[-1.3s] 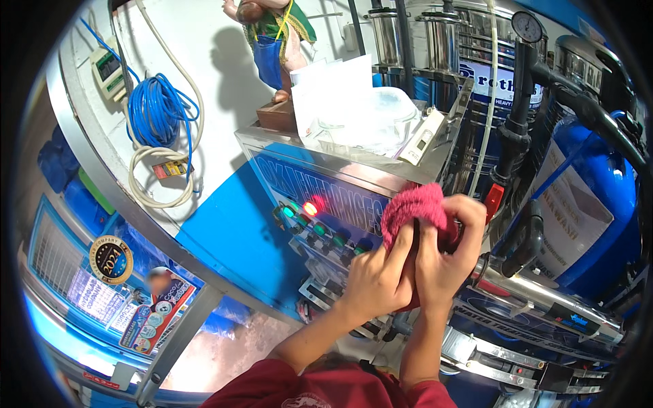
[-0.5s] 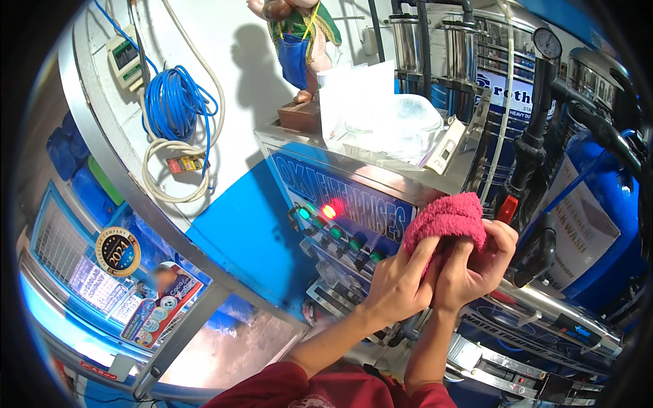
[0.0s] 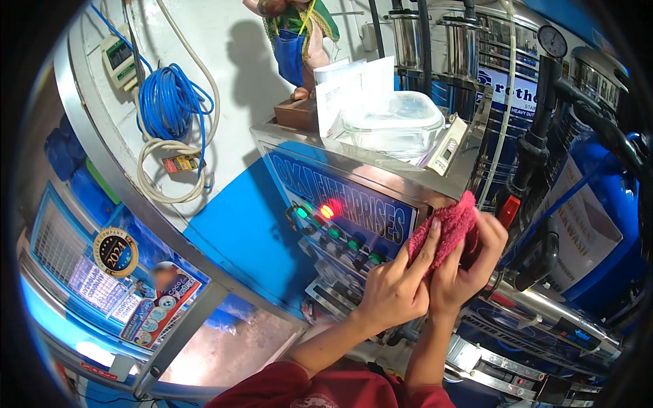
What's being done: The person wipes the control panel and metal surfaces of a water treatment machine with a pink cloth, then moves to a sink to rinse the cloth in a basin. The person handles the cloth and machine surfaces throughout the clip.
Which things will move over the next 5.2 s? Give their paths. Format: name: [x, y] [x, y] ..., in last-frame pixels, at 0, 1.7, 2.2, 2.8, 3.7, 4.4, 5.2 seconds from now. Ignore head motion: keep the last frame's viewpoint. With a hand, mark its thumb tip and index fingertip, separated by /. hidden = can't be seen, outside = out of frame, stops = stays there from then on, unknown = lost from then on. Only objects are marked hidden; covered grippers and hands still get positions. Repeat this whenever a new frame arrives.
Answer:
pink cloth: [447, 228] [313, 293] [251, 239] [271, 158] [297, 198] [294, 277] [323, 297]
left hand: [418, 275]/[433, 226] [296, 266]/[293, 237] [259, 198]/[260, 194] [287, 134]/[256, 103] [303, 214]/[291, 193] [317, 287]/[310, 263] [336, 307]/[330, 278]
right hand: [455, 229]/[474, 215] [347, 296]/[354, 274] [238, 229]/[243, 195] [268, 194]/[276, 175] [249, 218]/[250, 194] [289, 281]/[300, 268] [328, 292]/[331, 287]

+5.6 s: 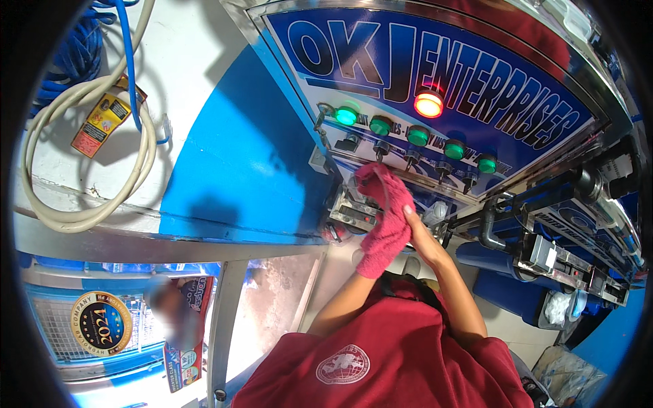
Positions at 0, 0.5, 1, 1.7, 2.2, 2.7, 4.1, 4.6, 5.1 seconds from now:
pink cloth: [388, 221] [400, 221] [434, 242] [430, 241] [413, 226] [353, 198] [422, 230] [341, 241] [339, 210]
left hand: [398, 219]/[395, 203] [408, 228]/[408, 214] [446, 256]/[453, 234] [445, 260]/[449, 232] [432, 240]/[421, 202] [369, 182]/[344, 158] [443, 238]/[436, 206] [364, 243]/[356, 220] [347, 212]/[345, 195]
right hand: [406, 206]/[391, 205] [418, 210]/[406, 207] [456, 219]/[451, 219] [449, 211]/[436, 210] [421, 195]/[410, 200] [356, 159]/[345, 169] [440, 201]/[428, 195] [351, 238]/[349, 230] [346, 202]/[346, 200]

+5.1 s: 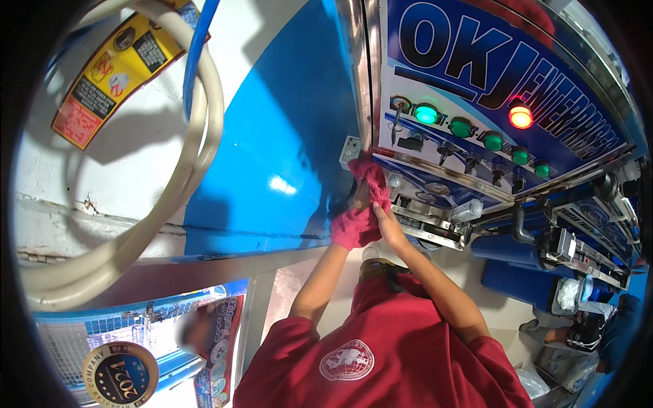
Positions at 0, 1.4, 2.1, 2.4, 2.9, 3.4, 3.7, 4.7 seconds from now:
pink cloth: [362, 209] [357, 221] [365, 244] [375, 240] [382, 241] [389, 251] [379, 239] [361, 244]
left hand: [368, 211]/[366, 193] [366, 213]/[368, 195] [376, 226]/[377, 209] [384, 224]/[386, 207] [392, 226]/[393, 207] [398, 234]/[396, 213] [389, 228]/[390, 204] [370, 229]/[366, 209]
right hand: [375, 201]/[371, 199] [367, 219]/[360, 220] [376, 251]/[373, 250] [388, 243]/[386, 242] [397, 246]/[392, 244] [401, 256]/[397, 252] [392, 247]/[390, 243] [372, 253]/[367, 249]

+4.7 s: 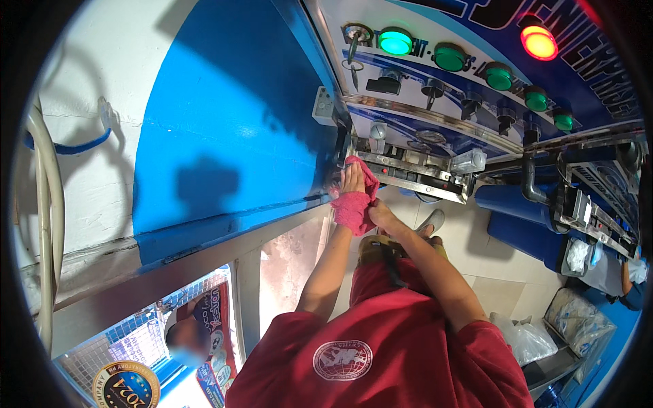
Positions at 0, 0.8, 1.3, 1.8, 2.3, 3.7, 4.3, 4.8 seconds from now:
pink cloth: [355, 202] [354, 207] [395, 211] [364, 205] [350, 183] [407, 209] [427, 216] [438, 217]
left hand: [362, 184]/[356, 163] [362, 194]/[359, 171] [409, 202]/[412, 183] [376, 188]/[364, 166] [360, 166]/[351, 146] [421, 197]/[424, 177] [444, 207]/[449, 185] [451, 210]/[450, 186]
right hand: [367, 210]/[362, 206] [369, 214]/[365, 207] [406, 225]/[398, 223] [379, 209]/[375, 205] [365, 192]/[361, 183] [419, 224]/[415, 215] [439, 227]/[434, 215] [453, 233]/[442, 222]

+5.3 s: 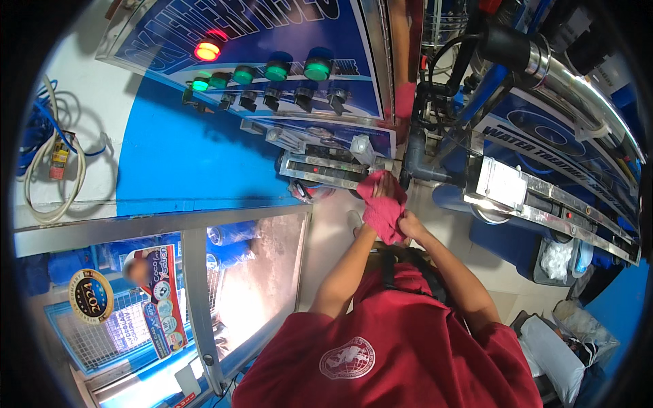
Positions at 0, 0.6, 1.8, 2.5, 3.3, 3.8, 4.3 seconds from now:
pink cloth: [383, 209] [392, 230] [387, 182] [380, 208] [380, 228] [409, 178] [416, 177]
left hand: [401, 206]/[398, 179] [387, 230]/[373, 200] [387, 206]/[378, 180] [371, 231]/[374, 226] [379, 235]/[385, 236] [403, 179]/[416, 169] [416, 176]/[423, 160]
right hand: [399, 222]/[392, 217] [406, 221]/[404, 215] [381, 188]/[397, 169] [378, 215]/[391, 192] [382, 237]/[395, 209] [421, 147]/[432, 137] [431, 138]/[435, 137]

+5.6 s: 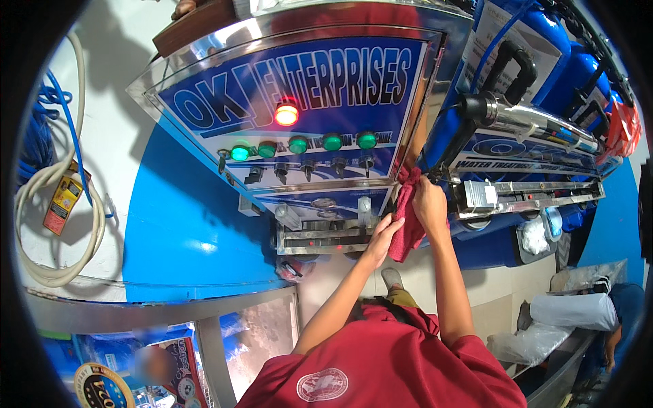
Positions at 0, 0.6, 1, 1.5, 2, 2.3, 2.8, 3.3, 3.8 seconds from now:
pink cloth: [406, 219] [397, 224] [438, 136] [395, 148] [410, 86] [392, 138] [402, 128] [405, 92] [392, 153]
left hand: [402, 220]/[406, 211] [398, 229]/[397, 221] [432, 211]/[402, 174] [404, 199]/[372, 171] [408, 150]/[365, 98] [417, 194]/[372, 165] [422, 192]/[381, 162] [439, 170]/[402, 130] [424, 216]/[406, 188]
right hand: [419, 187]/[419, 185] [406, 199]/[404, 184] [443, 139]/[450, 101] [396, 140]/[411, 100] [414, 54]/[438, 9] [397, 135]/[412, 98] [403, 115]/[410, 83] [396, 108]/[406, 70] [391, 162]/[389, 140]

